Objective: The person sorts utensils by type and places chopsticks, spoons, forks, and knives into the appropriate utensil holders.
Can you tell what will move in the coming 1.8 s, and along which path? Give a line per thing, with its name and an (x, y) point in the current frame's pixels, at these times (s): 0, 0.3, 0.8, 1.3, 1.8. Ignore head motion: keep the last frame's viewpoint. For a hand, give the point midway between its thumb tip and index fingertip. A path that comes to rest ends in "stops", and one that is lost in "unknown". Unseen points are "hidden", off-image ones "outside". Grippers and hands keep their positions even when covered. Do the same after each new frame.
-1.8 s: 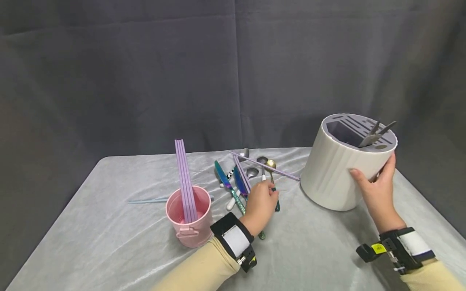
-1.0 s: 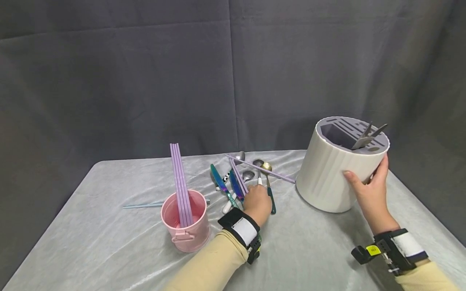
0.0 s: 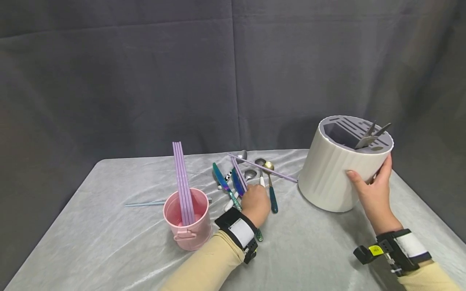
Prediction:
iridescent knife with green handle: (239, 188) (239, 188) (240, 186) (247, 188) (255, 193)
left hand: (260, 193) (248, 194) (247, 199) (249, 200) (252, 193)

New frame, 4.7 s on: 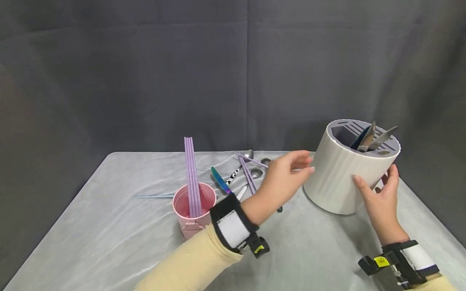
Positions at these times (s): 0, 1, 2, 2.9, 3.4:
purple chopstick: (258, 163) (258, 163) (258, 163) (262, 167) (264, 148)

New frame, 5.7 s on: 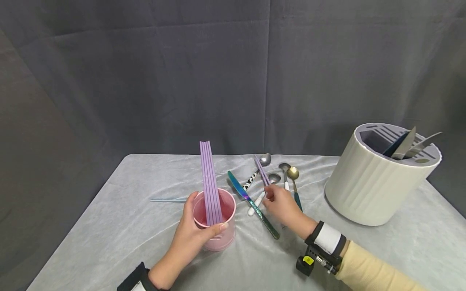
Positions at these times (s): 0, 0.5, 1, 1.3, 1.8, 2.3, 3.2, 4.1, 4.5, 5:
purple chopstick: (267, 178) (267, 178) (268, 183) (273, 189) (269, 171) (258, 154) (233, 167) (219, 182) stops
purple chopstick: (264, 179) (264, 179) (264, 179) (264, 179) (264, 179) (264, 179) (264, 179) (264, 179) (264, 179) (267, 191)
right hand: (264, 193) (271, 193) (272, 192) (274, 191) (267, 180) (248, 165) (228, 184) (247, 184) (272, 185) (269, 197)

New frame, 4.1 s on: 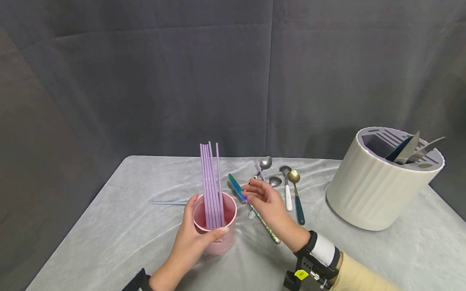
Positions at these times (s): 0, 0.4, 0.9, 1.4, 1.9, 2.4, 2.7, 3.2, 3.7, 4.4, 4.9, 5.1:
purple chopstick: (261, 172) (261, 172) (270, 194) (269, 193) (274, 185) (276, 157) (265, 152) (236, 172) (236, 185) hidden hidden hidden
right hand: (248, 186) (273, 188) (269, 200) (270, 198) (270, 190) (261, 171) (246, 172) (228, 191) (227, 193) (265, 195) (350, 194) (371, 196)

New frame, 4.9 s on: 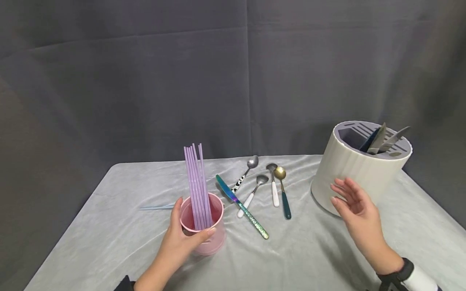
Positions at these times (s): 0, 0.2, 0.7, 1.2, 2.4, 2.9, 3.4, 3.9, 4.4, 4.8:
iridescent knife with green handle: (242, 206) (242, 206) (242, 206) (242, 206) (242, 202) (252, 203) (256, 203) (269, 169) (303, 142) hidden
left hand: (198, 209) (197, 210) (193, 203) (236, 206) (254, 209) (251, 212) (257, 202) (274, 182) (307, 155) unknown
right hand: (330, 186) (350, 187) (379, 181) (375, 174) stops

